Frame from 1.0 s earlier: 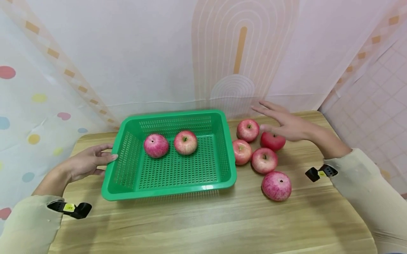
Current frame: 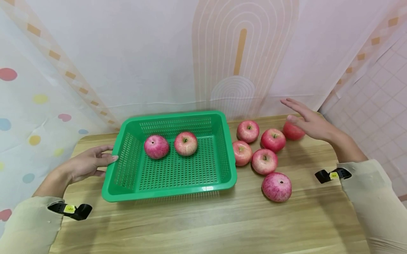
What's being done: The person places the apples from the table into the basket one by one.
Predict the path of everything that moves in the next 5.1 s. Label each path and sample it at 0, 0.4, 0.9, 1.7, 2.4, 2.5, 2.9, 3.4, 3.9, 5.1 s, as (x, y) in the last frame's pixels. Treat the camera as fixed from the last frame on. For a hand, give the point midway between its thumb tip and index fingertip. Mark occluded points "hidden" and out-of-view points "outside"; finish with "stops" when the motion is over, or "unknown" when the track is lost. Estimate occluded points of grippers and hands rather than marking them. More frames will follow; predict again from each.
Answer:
right hand: (272, 109) (283, 107) (292, 108) (290, 113) (283, 115) (282, 116) (278, 119) stops

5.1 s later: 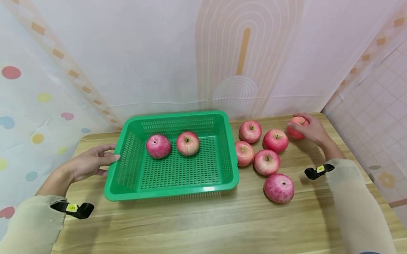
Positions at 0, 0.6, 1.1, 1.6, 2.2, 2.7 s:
light red apple: (298, 128) (300, 126) (299, 123) (295, 118) (286, 116) (277, 116)
right hand: (281, 120) (281, 119) (279, 115) (275, 111) (265, 109) (256, 110)

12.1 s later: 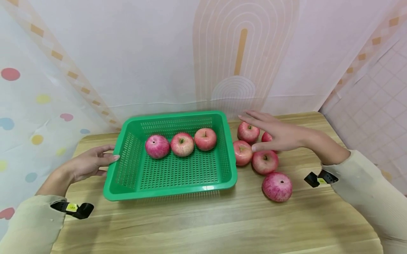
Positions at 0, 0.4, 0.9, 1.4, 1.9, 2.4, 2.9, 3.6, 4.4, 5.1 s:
right hand: (236, 133) (246, 128) (258, 121) (265, 119) (268, 120) (267, 123) (263, 129) (257, 133) stops

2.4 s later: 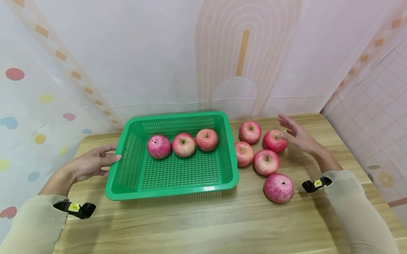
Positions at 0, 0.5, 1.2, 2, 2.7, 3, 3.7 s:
deep red apple: (275, 141) (275, 141) (275, 141) (275, 141) (276, 140) (279, 137) (283, 134)
right hand: (268, 124) (264, 130) (259, 134) (256, 136) (259, 135) (261, 133) (263, 130)

